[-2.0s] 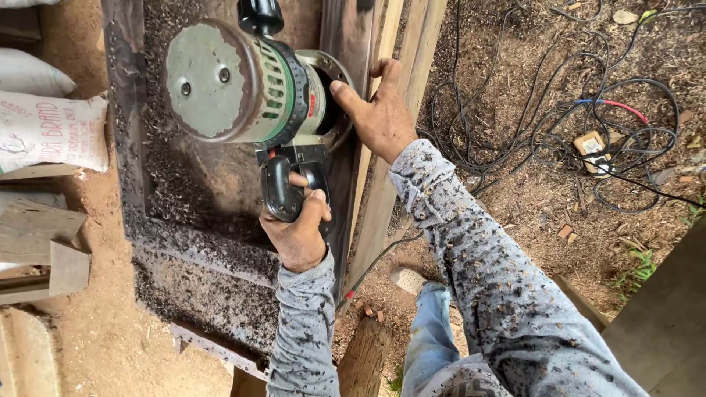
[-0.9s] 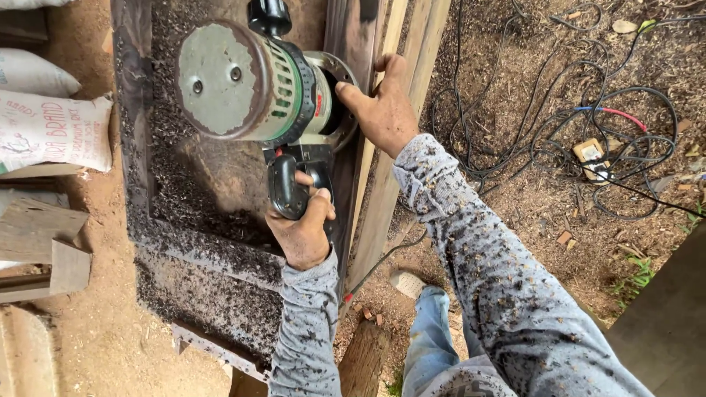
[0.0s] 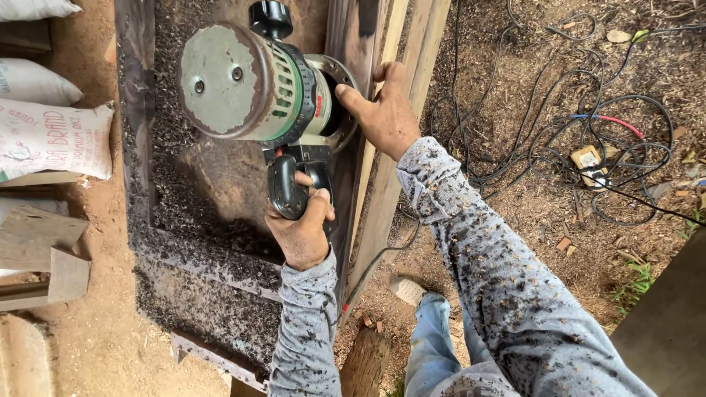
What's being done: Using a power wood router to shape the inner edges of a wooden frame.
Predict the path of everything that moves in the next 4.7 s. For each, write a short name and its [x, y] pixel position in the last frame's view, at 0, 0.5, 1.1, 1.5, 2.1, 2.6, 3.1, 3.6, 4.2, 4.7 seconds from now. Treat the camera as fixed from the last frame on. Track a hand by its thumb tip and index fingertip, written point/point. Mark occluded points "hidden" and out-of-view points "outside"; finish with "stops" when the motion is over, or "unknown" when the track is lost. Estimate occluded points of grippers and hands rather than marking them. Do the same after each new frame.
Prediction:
green electric wood router: [271, 97] [274, 93] [283, 82] [282, 81] [286, 80] [283, 80] [284, 72] [286, 69] [288, 53] [287, 46]
left hand: [320, 195]/[310, 183] [322, 191]/[310, 179] [327, 179]/[317, 166] [325, 178]/[315, 166] [329, 177]/[319, 167] [329, 173]/[318, 161] [328, 168]/[319, 156] [330, 163]/[321, 152] [339, 156]/[330, 148] [339, 149]/[328, 141]
right hand: [344, 90]/[381, 72] [344, 87]/[381, 75] [348, 77]/[384, 57] [348, 75]/[386, 51] [348, 72]/[385, 51] [347, 68]/[384, 52] [349, 63]/[385, 52] [350, 60]/[384, 52] [353, 50]/[385, 52] [352, 41]/[386, 44]

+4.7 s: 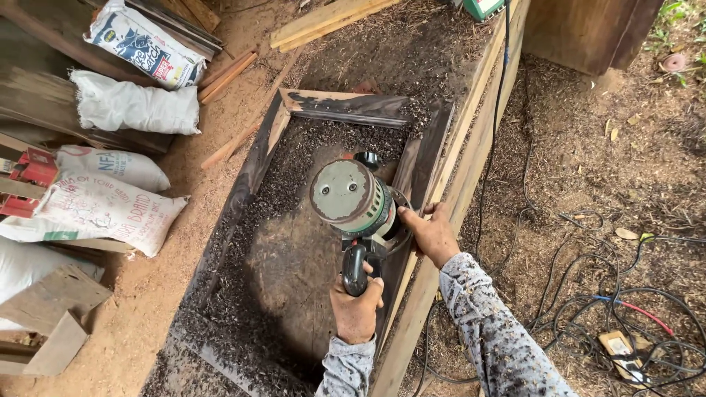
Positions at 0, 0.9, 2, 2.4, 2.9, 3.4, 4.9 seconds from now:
green electric wood router: [356, 203] [359, 202] [368, 241] [360, 206] [357, 199] stops
router power cord with red tape: outside outside outside outside [421, 314] stops
left hand: [378, 281]/[371, 273] [379, 278]/[374, 270] [377, 274]/[370, 265] [375, 273]/[365, 260] [379, 272]/[373, 265] [376, 274]/[367, 263] [379, 268]/[372, 257]
right hand: [402, 208]/[424, 213] [405, 206]/[426, 212] outside outside [438, 269]/[449, 241] [407, 203]/[414, 184] [411, 204]/[411, 192]

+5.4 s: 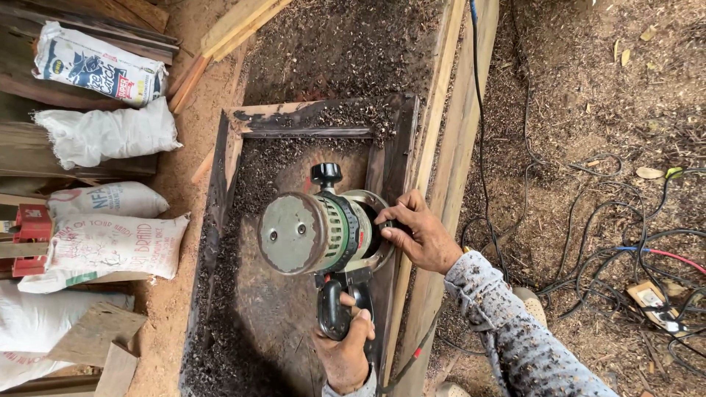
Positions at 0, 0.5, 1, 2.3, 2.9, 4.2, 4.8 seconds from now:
green electric wood router: [321, 235] [323, 231] [324, 223] [328, 204] [328, 197] [332, 181] [329, 176]
left hand: [362, 314]/[353, 301] [366, 308]/[356, 295] [366, 300]/[356, 288] [368, 283]/[357, 271] [369, 276]/[360, 263] [369, 261]/[360, 248] [369, 254]/[360, 242]
right hand: [384, 234]/[380, 220] [386, 228]/[381, 215] [389, 220]/[383, 207] [392, 203]/[388, 192] [391, 197]/[389, 185] [395, 183]/[393, 171] [394, 176]/[392, 164]

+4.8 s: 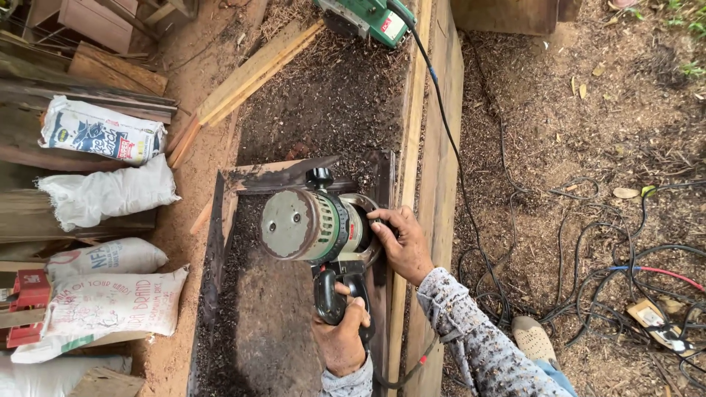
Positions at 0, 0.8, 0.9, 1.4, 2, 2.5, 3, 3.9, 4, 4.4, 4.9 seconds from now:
green electric wood router: [316, 229] [319, 220] [317, 221] [316, 214] [316, 210] [318, 206] [320, 201] [319, 190] [320, 191] [320, 187] [320, 183]
left hand: [357, 301]/[348, 290] [357, 294]/[349, 282] [357, 293]/[350, 281] [356, 287]/[349, 275] [355, 281]/[345, 268] [356, 277]/[348, 266] [356, 274]/[347, 262] [355, 263]/[346, 252] [356, 263]/[347, 252] [355, 260]/[345, 246] [356, 257]/[348, 243]
right hand: [376, 225]/[373, 214] [378, 219]/[375, 209] [378, 218]/[375, 207] [379, 213]/[376, 201] [381, 209]/[378, 197] [381, 206]/[379, 194] [382, 203]/[380, 190] [383, 193]/[381, 181] [384, 193]/[381, 181] [383, 190]/[380, 177] [384, 187]/[381, 174]

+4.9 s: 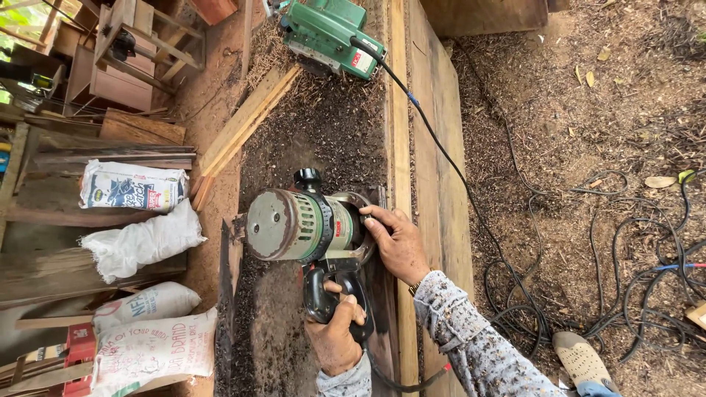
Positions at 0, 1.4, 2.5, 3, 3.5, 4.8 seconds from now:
green electric wood router: [303, 229] [307, 236] [314, 302] [322, 323] [330, 289] [318, 225]
right hand: [369, 223]/[365, 210] [371, 229]/[367, 216] [374, 290]/[369, 274] [381, 307]/[378, 291] [378, 274]/[376, 252] [380, 232]/[379, 211]

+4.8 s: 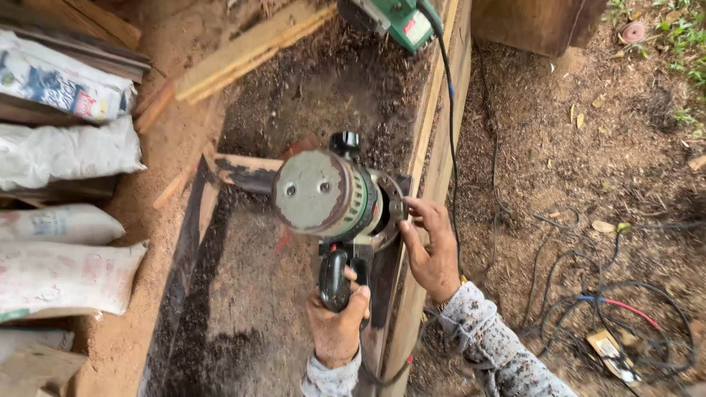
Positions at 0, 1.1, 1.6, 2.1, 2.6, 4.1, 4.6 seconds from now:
green electric wood router: [333, 201] [321, 280] [318, 300] [315, 323] [306, 356] outside outside
left hand: [363, 289]/[357, 279] [346, 376]/[341, 360] outside/[335, 376] outside outside outside outside
right hand: [401, 226]/[405, 203] outside/[376, 382] outside/[370, 388] outside/[375, 383] outside/[374, 386] outside outside

